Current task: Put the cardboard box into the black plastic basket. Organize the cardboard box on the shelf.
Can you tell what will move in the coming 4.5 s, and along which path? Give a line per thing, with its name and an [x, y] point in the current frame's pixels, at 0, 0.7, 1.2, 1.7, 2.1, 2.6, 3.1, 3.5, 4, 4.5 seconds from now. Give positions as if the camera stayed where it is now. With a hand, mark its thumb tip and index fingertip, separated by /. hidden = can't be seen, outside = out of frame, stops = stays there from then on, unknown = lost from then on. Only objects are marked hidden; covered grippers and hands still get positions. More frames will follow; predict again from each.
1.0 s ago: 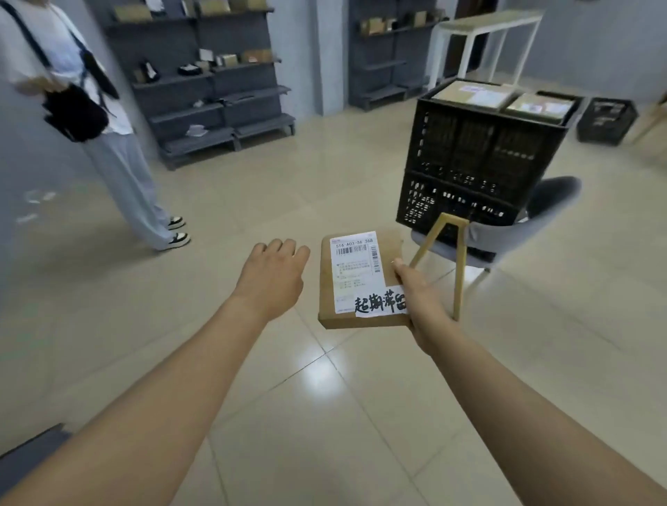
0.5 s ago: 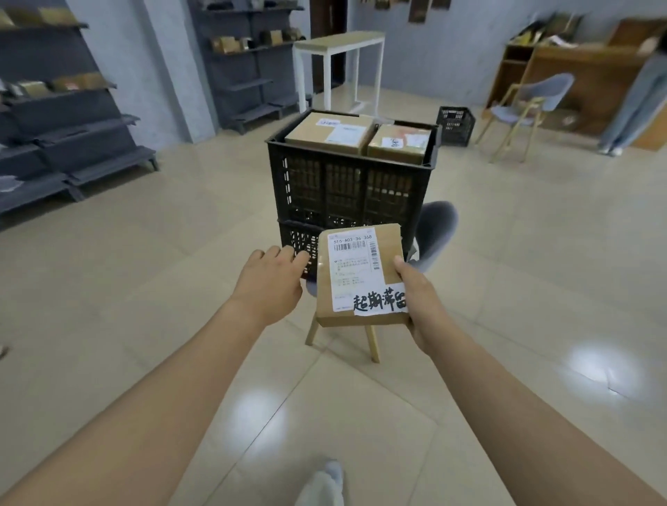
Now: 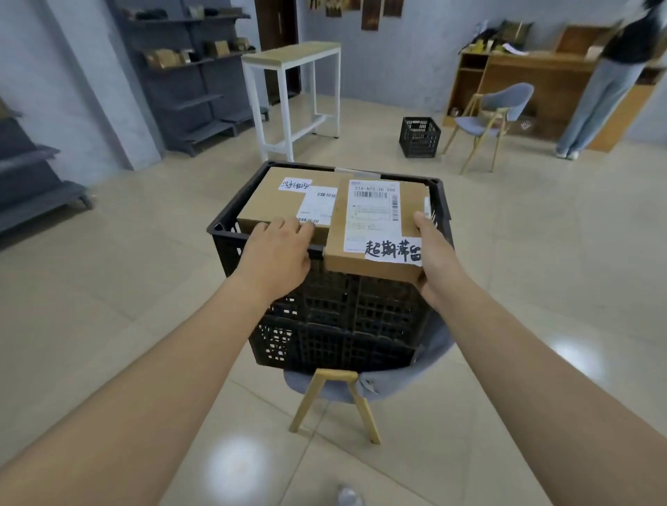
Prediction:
small brown cardboard box with white label and handwritten sticker: [377, 226] [384, 196] [378, 194] hidden hidden hidden hidden hidden hidden hidden
left hand: [303, 251]/[304, 234] [327, 191]/[336, 178] [201, 216]/[200, 201] outside unknown
right hand: [413, 216]/[401, 224] [404, 184]/[415, 177] [236, 214]/[228, 199] outside unknown

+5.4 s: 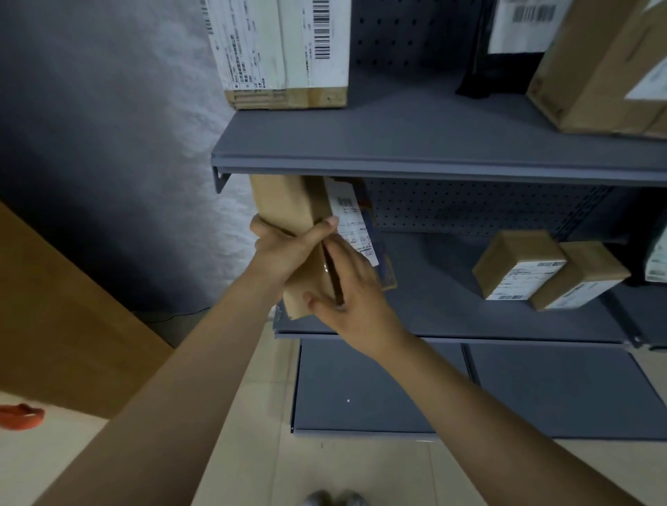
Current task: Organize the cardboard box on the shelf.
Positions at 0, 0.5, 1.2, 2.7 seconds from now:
cardboard box with blue, green and orange print: [323, 242] [333, 259] [339, 257] [337, 280]
left hand: [335, 215]/[279, 217] [283, 247]/[288, 249] [288, 229]/[287, 246] [291, 295]/[276, 282]
right hand: [304, 292]/[324, 231] [378, 256]/[377, 261] [388, 256]/[382, 255] [384, 300]/[403, 277]

